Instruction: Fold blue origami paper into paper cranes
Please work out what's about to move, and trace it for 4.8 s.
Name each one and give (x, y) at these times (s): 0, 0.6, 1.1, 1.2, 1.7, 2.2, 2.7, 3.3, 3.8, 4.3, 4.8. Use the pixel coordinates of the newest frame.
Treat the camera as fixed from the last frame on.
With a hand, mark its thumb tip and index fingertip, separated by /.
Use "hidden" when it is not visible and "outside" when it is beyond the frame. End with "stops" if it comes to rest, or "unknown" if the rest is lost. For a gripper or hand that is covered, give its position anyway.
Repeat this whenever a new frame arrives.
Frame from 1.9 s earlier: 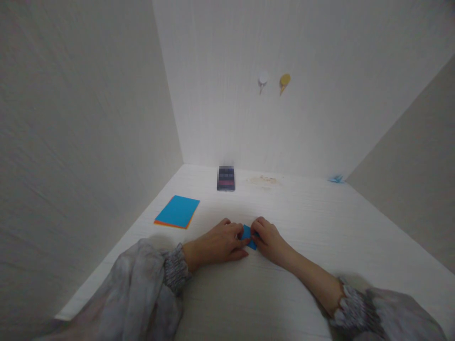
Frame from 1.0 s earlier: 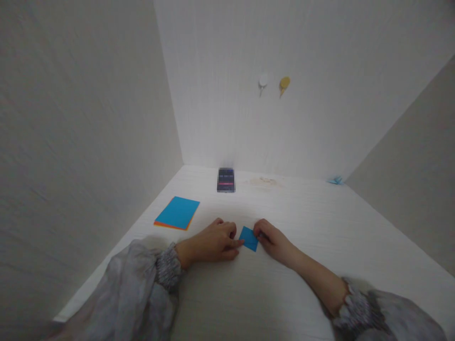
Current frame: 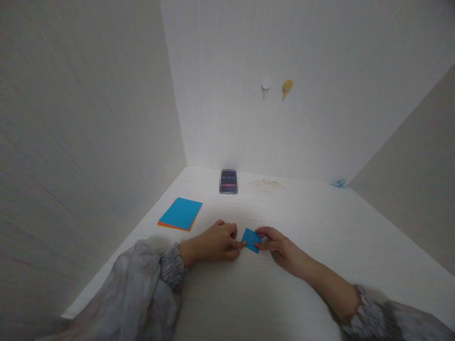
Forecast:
left hand: (239, 254)/(246, 249) (239, 252)/(243, 251) (235, 248)/(241, 244) (237, 254)/(246, 243) (239, 248)/(242, 248) (241, 250)/(249, 243) (244, 263)/(251, 248) stops
right hand: (267, 245)/(253, 250) (271, 247)/(256, 249) (268, 248)/(254, 251) (267, 247)/(254, 251) (269, 253)/(254, 251) (256, 248)/(251, 239) (255, 247)/(257, 236) (259, 240)/(254, 230) (259, 238)/(256, 232) (255, 241)/(248, 237) (260, 244)/(249, 241)

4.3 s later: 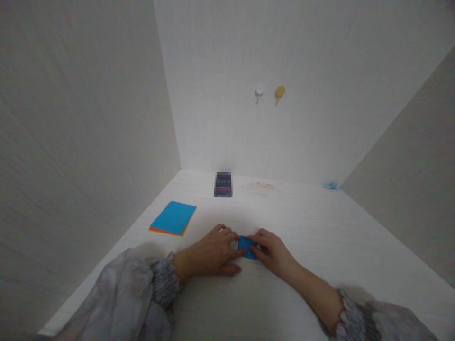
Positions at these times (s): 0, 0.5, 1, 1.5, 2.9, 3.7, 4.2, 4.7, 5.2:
right hand: (251, 247)/(244, 243) (256, 250)/(245, 247) (258, 253)/(247, 252) (258, 255)/(246, 251) (258, 259)/(244, 254) (259, 258)/(241, 252) (259, 258)/(242, 254) (259, 258)/(241, 252) (260, 262)/(244, 253)

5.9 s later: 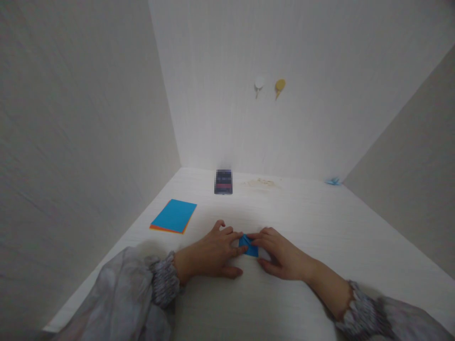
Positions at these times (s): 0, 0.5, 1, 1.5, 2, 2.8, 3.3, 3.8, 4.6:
right hand: (262, 262)/(248, 246) (261, 263)/(248, 250) (264, 266)/(246, 252) (266, 261)/(251, 242) (266, 261)/(251, 242) (258, 251)/(249, 249) (256, 255)/(254, 255) (256, 256)/(255, 255) (262, 254)/(248, 251)

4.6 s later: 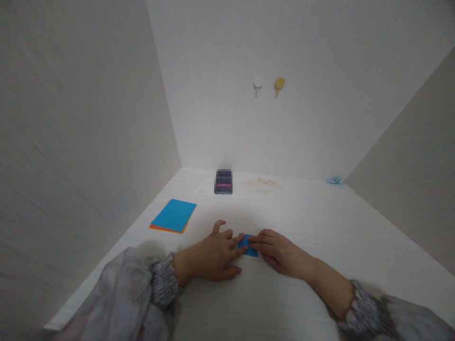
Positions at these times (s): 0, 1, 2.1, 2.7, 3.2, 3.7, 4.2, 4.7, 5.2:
left hand: (241, 272)/(249, 250) (244, 272)/(249, 248) (247, 276)/(252, 245) (247, 277)/(252, 247) (247, 276)/(253, 246) (239, 249)/(245, 236) (241, 249)/(245, 238) (238, 245)/(242, 238) (240, 247)/(242, 234)
right hand: (263, 254)/(249, 251) (260, 254)/(247, 254) (268, 257)/(249, 250) (270, 254)/(255, 248) (268, 248)/(256, 245) (265, 264)/(248, 256) (263, 265)/(246, 257) stops

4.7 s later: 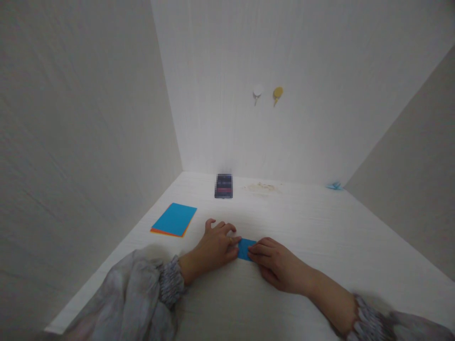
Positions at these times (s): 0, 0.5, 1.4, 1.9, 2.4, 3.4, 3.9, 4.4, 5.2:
small folded blue origami paper: (247, 249) (247, 249) (247, 251) (251, 246) (253, 247) (250, 245) stops
left hand: (238, 249)/(242, 242) (240, 252)/(242, 239) (239, 246)/(244, 241) (243, 252)/(250, 241) (242, 245)/(244, 245) (246, 243)/(246, 234) (244, 239)/(243, 238) (243, 232)/(241, 237) (244, 234)/(240, 240)
right hand: (263, 268)/(246, 261) (261, 268)/(245, 262) (261, 269)/(248, 263) (264, 259)/(253, 257) (260, 246)/(252, 242) (256, 238)/(252, 234) (253, 240)/(258, 246) (251, 240)/(251, 239) (250, 240)/(255, 226)

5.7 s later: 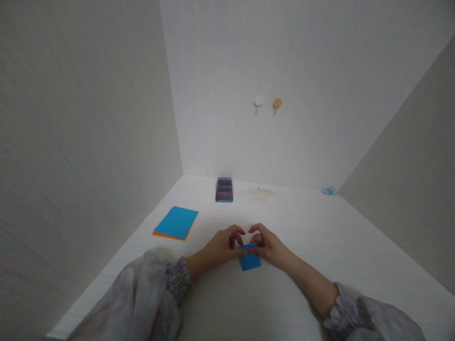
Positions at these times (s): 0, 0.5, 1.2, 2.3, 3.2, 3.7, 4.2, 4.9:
left hand: (245, 253)/(244, 237) (242, 251)/(243, 246) (239, 252)/(242, 252) (233, 261)/(241, 258) (241, 263)/(249, 254) (234, 259)/(244, 251) (236, 259)/(244, 250) (238, 256)/(245, 252)
right hand: (249, 250)/(250, 234) (248, 248)/(242, 238) (251, 252)/(250, 253) (258, 259)/(249, 263) (254, 259)/(249, 259) (257, 258)/(250, 255) (254, 255)/(243, 250) (260, 256)/(250, 253)

